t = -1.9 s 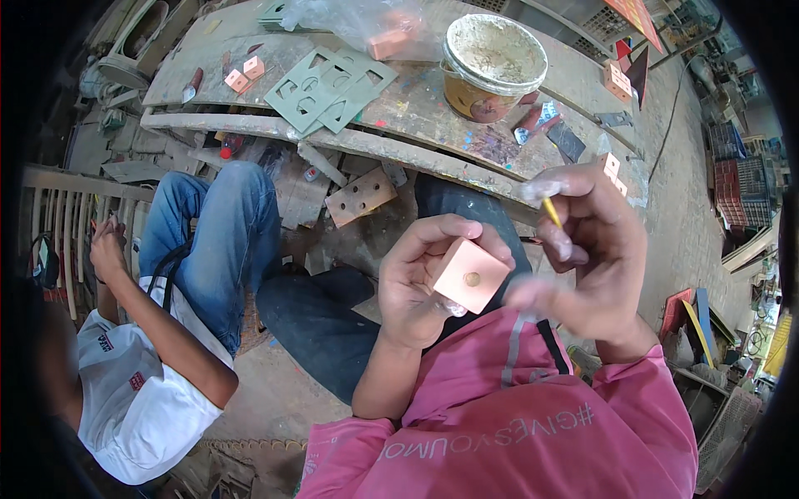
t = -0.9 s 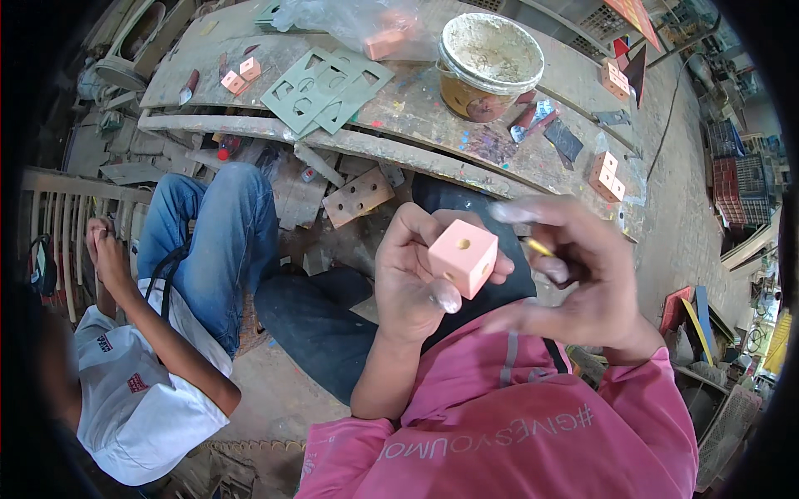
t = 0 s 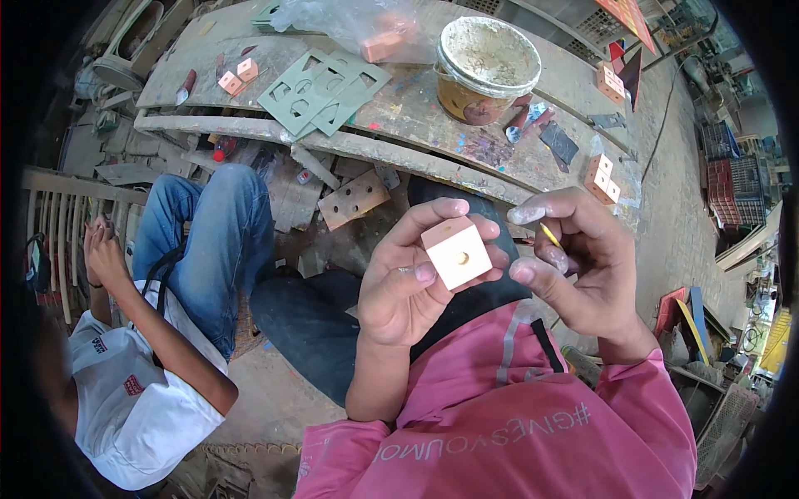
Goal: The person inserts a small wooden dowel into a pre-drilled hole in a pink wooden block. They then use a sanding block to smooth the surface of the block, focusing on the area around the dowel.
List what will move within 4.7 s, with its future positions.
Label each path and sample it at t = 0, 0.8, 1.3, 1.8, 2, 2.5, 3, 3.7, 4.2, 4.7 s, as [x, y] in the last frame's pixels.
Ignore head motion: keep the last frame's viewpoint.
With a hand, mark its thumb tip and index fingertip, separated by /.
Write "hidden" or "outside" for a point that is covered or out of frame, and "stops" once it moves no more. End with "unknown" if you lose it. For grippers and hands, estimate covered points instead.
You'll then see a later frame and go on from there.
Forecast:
pink wooden cube with holes: [456, 253] [483, 256] [467, 257] [458, 256] [461, 262] [454, 259] [451, 252] [459, 255] [462, 262] [466, 259]
thin yellow stick: [551, 236] [532, 237] [509, 267] [516, 239] [529, 252] [527, 166] [556, 131] hidden hidden [505, 268]
left hand: [422, 269]/[457, 198] [493, 305]/[468, 209] [493, 302]/[462, 210] [487, 301]/[455, 214] [494, 322]/[462, 216] [457, 302]/[462, 215] [445, 296]/[460, 212] [463, 277]/[455, 201] [478, 279]/[465, 232] [490, 278]/[468, 239]
right hand: [517, 267]/[525, 214] [491, 266]/[483, 254] [506, 222]/[523, 289] [519, 250]/[506, 229] [507, 267]/[500, 229] [537, 189]/[529, 168] [566, 148]/[562, 137] [561, 280]/[506, 249] [563, 300]/[513, 252] [535, 278]/[510, 264]

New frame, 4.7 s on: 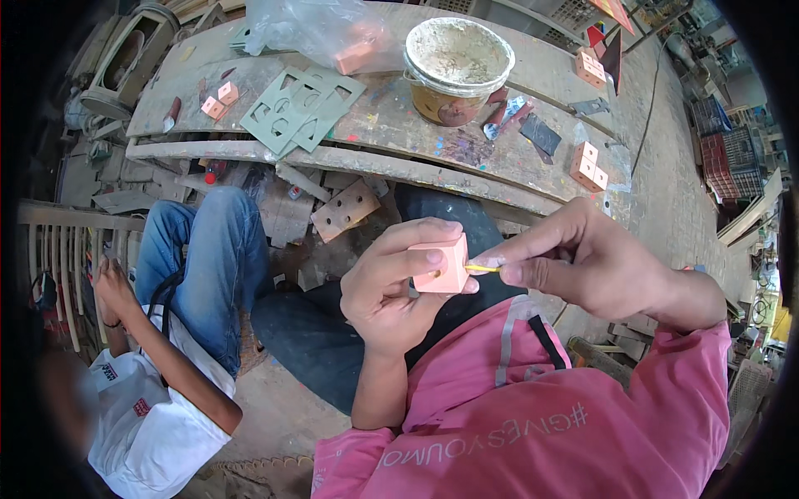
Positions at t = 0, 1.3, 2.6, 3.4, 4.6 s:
pink wooden cube with holes: [441, 263] [454, 283] [454, 283] [458, 275] [438, 256]
thin yellow stick: [482, 268] [474, 288] hidden hidden [481, 266]
left hand: [468, 280]/[438, 244] [468, 273]/[452, 272] [480, 281]/[452, 262] [482, 278]/[459, 250] [464, 272]/[437, 225]
right hand: [513, 277]/[487, 264] [546, 300]/[489, 289] [556, 302]/[500, 267] [552, 304]/[506, 262] [479, 264]/[477, 245]

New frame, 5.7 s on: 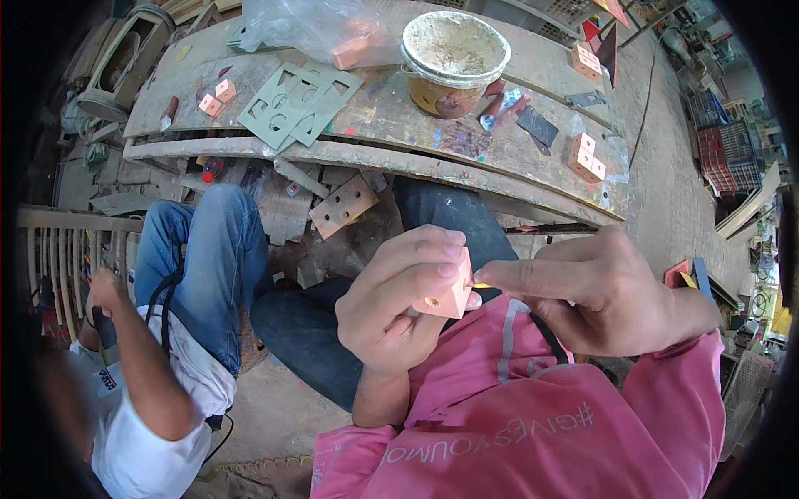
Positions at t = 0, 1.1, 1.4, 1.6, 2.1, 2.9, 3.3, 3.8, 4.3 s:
pink wooden cube with holes: [448, 286] [452, 279] [458, 278] [462, 280] [468, 276] [466, 270] [475, 263] stops
thin yellow stick: [481, 286] hidden hidden [486, 281] [500, 272] [500, 275] [505, 270] [513, 269] [512, 254]
left hand: [470, 282]/[449, 267] [467, 271]/[441, 279] [473, 276]/[450, 280] [477, 272]/[453, 279] [479, 271]/[458, 273] [478, 266]/[456, 272] [484, 259]/[471, 257] [490, 262]/[478, 258] [488, 263]/[475, 250]
right hand: [542, 293]/[496, 274] [555, 295]/[485, 267] [557, 299]/[492, 267] [559, 299]/[497, 280] [562, 287]/[503, 263] [548, 290]/[500, 272] [558, 287]/[511, 263] [557, 277]/[518, 263] [555, 277]/[520, 251]

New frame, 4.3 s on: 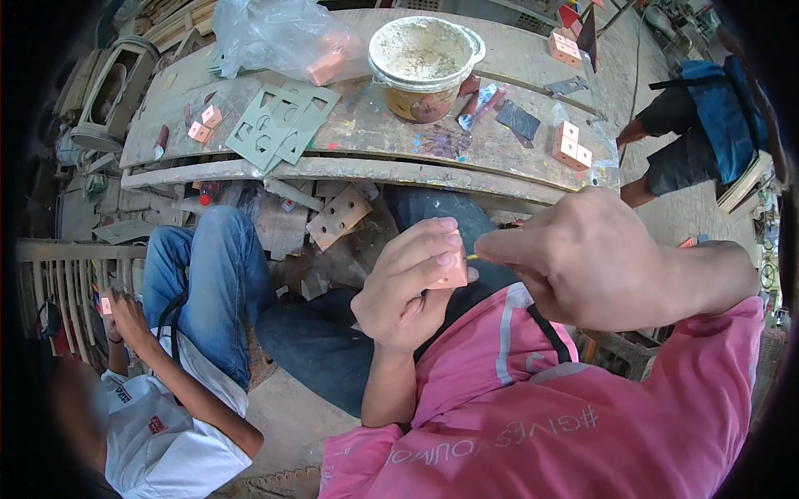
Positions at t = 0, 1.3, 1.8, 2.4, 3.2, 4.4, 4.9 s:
pink wooden cube with holes: [452, 264] [420, 265] [443, 271] [402, 255] [389, 235] [438, 205] [431, 278]
thin yellow stick: [472, 257] [461, 253] [470, 268] [497, 159] [490, 145] stops
sandpaper piece, dark with tan backing: [517, 120] [517, 120] [517, 120] [517, 120] [517, 120] [519, 111] [469, 260]
left hand: [467, 265]/[445, 254] [452, 274]/[410, 245] [460, 267]/[439, 255] [422, 258]/[397, 238] [393, 223]/[384, 220] [455, 225]/[432, 181] [438, 277]/[423, 239]
right hand: [535, 273]/[494, 251] [521, 279]/[489, 249] [508, 272]/[484, 263] [517, 171]/[516, 166] [459, 257]/[458, 243] [520, 111]/[521, 96] [479, 276]/[452, 279]

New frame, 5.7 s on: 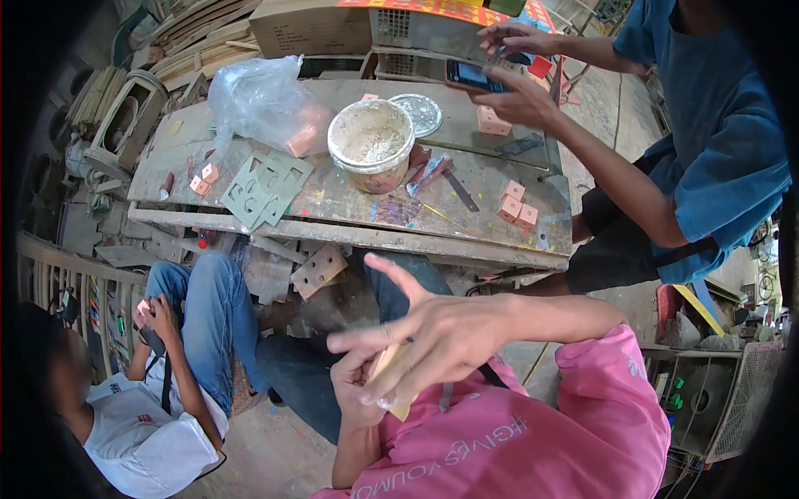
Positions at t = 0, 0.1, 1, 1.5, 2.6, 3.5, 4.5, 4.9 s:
pink wooden cube with holes: [378, 378] [383, 382] [388, 366] [385, 353] [380, 348] [360, 352] [365, 365] [365, 360]
sandpaper piece, dark with tan backing: [395, 379] [404, 352] [400, 351] [409, 333] [420, 353] [395, 340] [389, 332] [393, 329]
left hand: [390, 376]/[385, 344] [390, 380]/[385, 349] [392, 376]/[392, 324] [381, 370]/[379, 314] [390, 369]/[378, 317] [368, 374]/[366, 319] [361, 377]/[371, 317] [362, 374]/[371, 315]
right hand: [415, 367]/[407, 385] [416, 376]/[408, 393] [410, 334]/[412, 354] [419, 333]/[411, 349] [413, 350]/[409, 360] [406, 337]/[396, 354] [407, 372]/[403, 388] [413, 353]/[391, 379]

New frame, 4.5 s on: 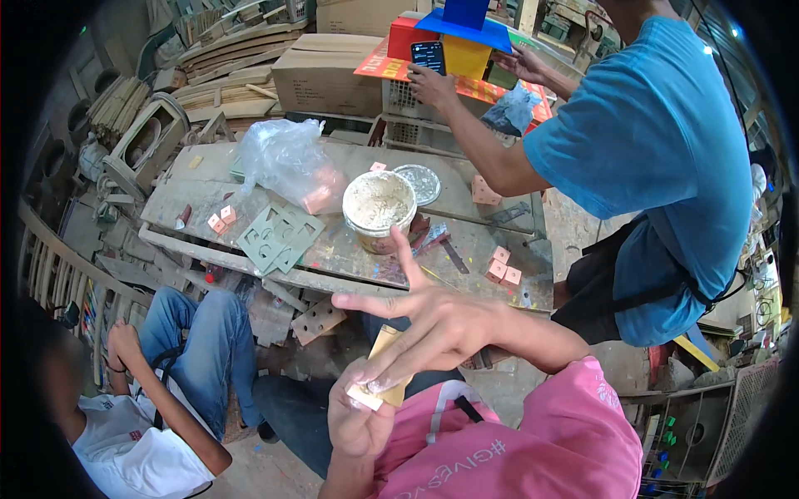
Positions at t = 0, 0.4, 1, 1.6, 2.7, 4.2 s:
pink wooden cube with holes: [366, 394] [366, 390] [366, 383] [333, 370] [335, 390] [339, 389]
sandpaper piece, dark with tan backing: [390, 364] [393, 361] [381, 393] [341, 372] [323, 338] [354, 399]
left hand: [364, 401]/[372, 358] [364, 399]/[372, 356] [359, 402]/[379, 356] [331, 387]/[340, 353] [325, 400]/[337, 366] [349, 402]/[338, 372]
right hand: [402, 394]/[398, 410] [408, 379]/[389, 401] [395, 388]/[386, 411] [353, 371]/[338, 387] [344, 356]/[325, 372] [366, 395]/[342, 411]

